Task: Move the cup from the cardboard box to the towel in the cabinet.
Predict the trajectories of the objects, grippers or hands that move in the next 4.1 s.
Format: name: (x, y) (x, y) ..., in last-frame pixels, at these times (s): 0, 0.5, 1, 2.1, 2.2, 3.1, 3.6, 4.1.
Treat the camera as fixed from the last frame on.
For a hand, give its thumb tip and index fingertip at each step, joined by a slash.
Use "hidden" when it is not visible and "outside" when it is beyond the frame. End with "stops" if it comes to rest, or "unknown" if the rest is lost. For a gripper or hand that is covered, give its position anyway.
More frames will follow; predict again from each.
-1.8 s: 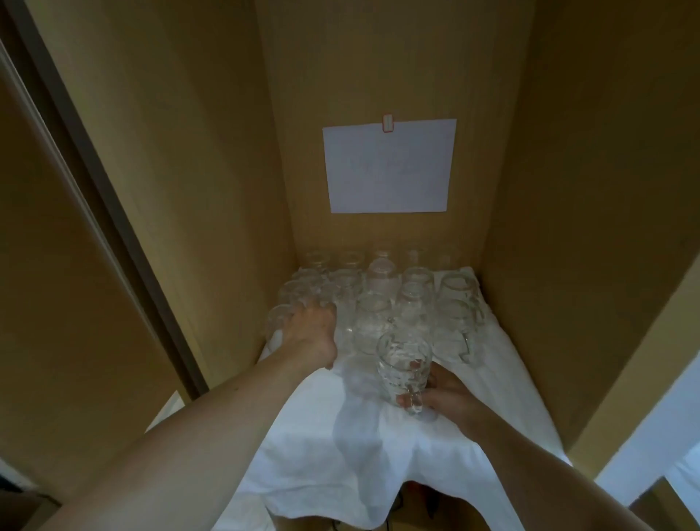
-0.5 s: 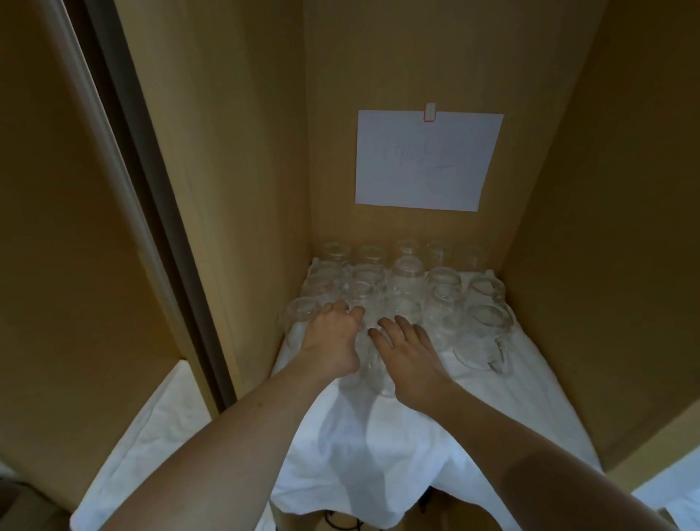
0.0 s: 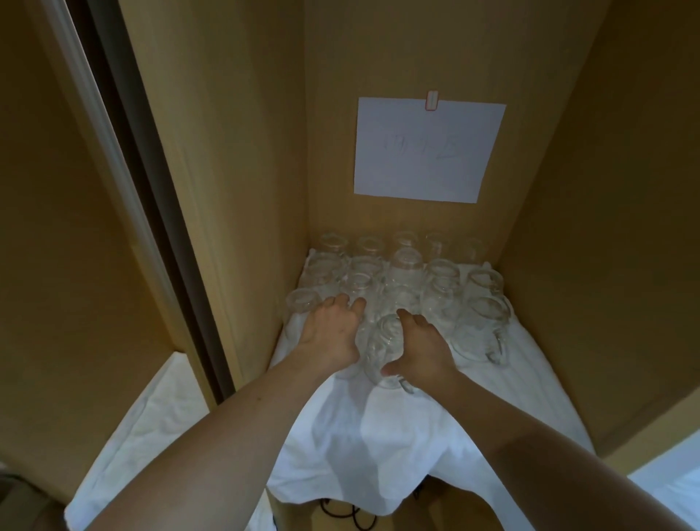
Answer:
clear drinking glass: (336, 342) (341, 335) (346, 329) (346, 329) (346, 329) hidden hidden hidden
left hand: (352, 352)/(360, 303) (379, 345)/(369, 292) (331, 416)/(317, 365) outside/(26, 465) outside/(22, 476) (76, 391)/(73, 358) (153, 363)/(155, 339) (200, 353)/(198, 336)
right hand: (379, 371)/(400, 309) (387, 370)/(407, 305) (358, 404)/(372, 346) outside/(135, 484) outside/(122, 497) (106, 406)/(139, 369) (173, 376)/(210, 356) (224, 369)/(257, 362)

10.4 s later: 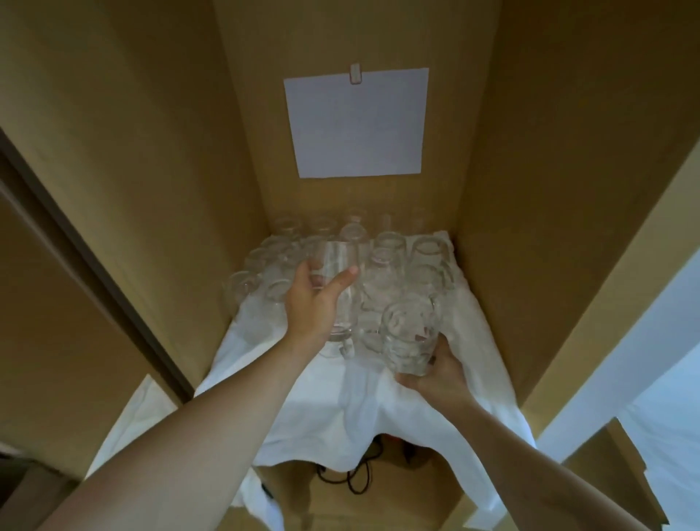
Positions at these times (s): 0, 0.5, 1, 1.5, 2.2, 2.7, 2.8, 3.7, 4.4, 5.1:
tall clear glass tumbler: (336, 290) (329, 302) (324, 278) (303, 274) (342, 262) (417, 258) (427, 266) (443, 335) (435, 319) (430, 321)
wide clear glass mug with handle: (410, 336) (395, 328) (403, 331) (383, 324) (386, 330) stops
left hand: (356, 263)/(328, 263) (353, 273)/(320, 273) (345, 251)/(321, 250) (320, 246)/(301, 248) (366, 244)/(337, 238) (437, 253)/(410, 237) (435, 253)/(409, 235) (391, 330)/(404, 293) (390, 336)/(404, 292) (396, 335)/(406, 286)
right hand: (391, 371)/(420, 329) (384, 364)/(414, 321) (382, 346)/(407, 288) (365, 341)/(372, 284) (359, 324)/(395, 275) (407, 308)/(442, 273) (423, 309)/(458, 276) (452, 345)/(438, 295) (447, 320)/(432, 283) (437, 319)/(430, 274)

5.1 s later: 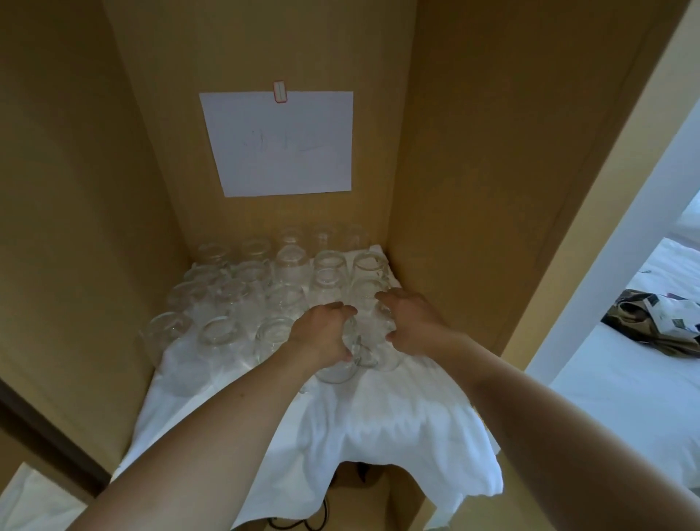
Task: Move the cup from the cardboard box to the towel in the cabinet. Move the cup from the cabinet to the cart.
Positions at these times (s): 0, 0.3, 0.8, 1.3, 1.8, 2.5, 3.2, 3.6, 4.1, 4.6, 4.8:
dimpled clear glass mug: (211, 257) (211, 257) (211, 257) (211, 257) (211, 244) (216, 249) (191, 167) (227, 141) (233, 145) (218, 182) (227, 212)
dimpled clear glass mug: (255, 251) (255, 251) (255, 251) (255, 251) (258, 239) (256, 249) (284, 176) (340, 134) (371, 157) (371, 207) (389, 246)
left hand: (352, 357)/(355, 305) (361, 347)/(350, 293) (321, 300)/(297, 272) (241, 265)/(226, 247) (231, 246)/(217, 238) (231, 257)/(224, 245) (214, 160)/(168, 145) (207, 109)/(179, 147) (220, 111)/(220, 138) (200, 161)/(214, 180) (229, 194)/(254, 206)
right hand: (389, 334)/(376, 291) (382, 337)/(383, 279) (343, 307)/(341, 262) (282, 277)/(283, 249) (241, 249)/(247, 236) (250, 263)/(248, 252) (260, 156)/(292, 149) (362, 112)/(348, 118) (395, 140)/(360, 169) (364, 194)/(340, 202) (370, 241)/(356, 242)

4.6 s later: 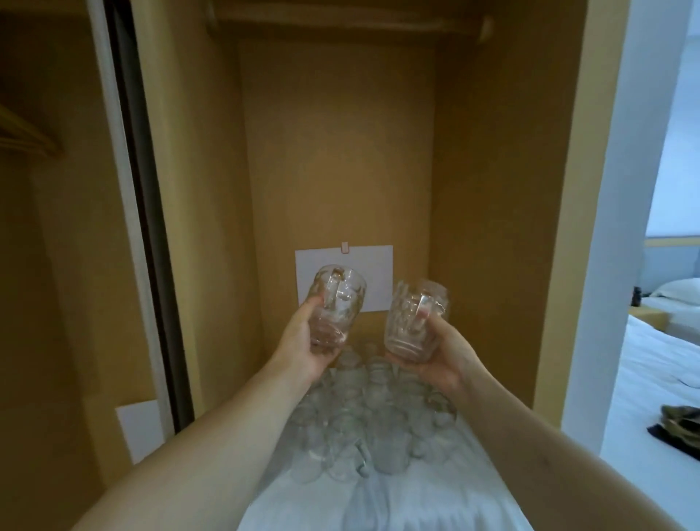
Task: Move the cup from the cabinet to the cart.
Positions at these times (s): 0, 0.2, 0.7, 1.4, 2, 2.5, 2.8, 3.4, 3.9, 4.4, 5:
dimpled clear glass mug: (335, 307) (343, 321) (476, 377) outside outside outside outside outside hidden hidden hidden
dimpled clear glass mug: (416, 320) (428, 345) (618, 446) outside hidden hidden hidden hidden hidden hidden hidden
left hand: (328, 296)/(326, 305) (343, 313)/(348, 319) (479, 363)/(491, 371) outside outside outside outside outside unknown
right hand: (414, 311)/(398, 317) (420, 337)/(409, 340) (609, 445)/(582, 423) outside unknown

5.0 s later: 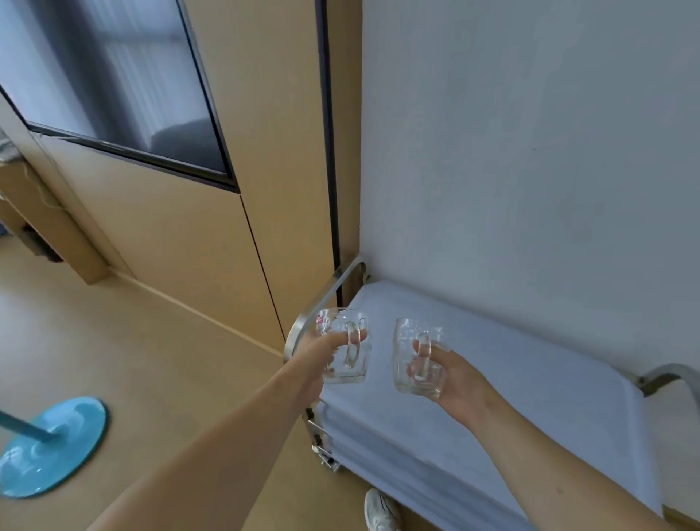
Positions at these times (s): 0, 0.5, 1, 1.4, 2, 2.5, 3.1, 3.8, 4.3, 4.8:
dimpled clear glass mug: (342, 345) (374, 299) (380, 281) (380, 279) (379, 286) (384, 278) (383, 280) (375, 267) hidden hidden
dimpled clear glass mug: (419, 357) (427, 306) (422, 299) (422, 295) (422, 295) (418, 293) (419, 290) (403, 276) hidden hidden
left hand: (369, 334)/(349, 326) (396, 295)/(365, 292) (398, 294)/(373, 275) (398, 297)/(375, 269) (393, 299)/(377, 283) (399, 291)/(377, 268) (385, 303)/(372, 269) (393, 250)/(387, 217) (532, 298)/(541, 236) outside
right hand: (415, 351)/(412, 349) (417, 304)/(422, 301) (410, 320)/(428, 293) (418, 321)/(426, 285) (413, 316)/(430, 289) (413, 315)/(427, 286) (412, 313)/(436, 286) (422, 290)/(459, 255) (549, 355)/(640, 310) unknown

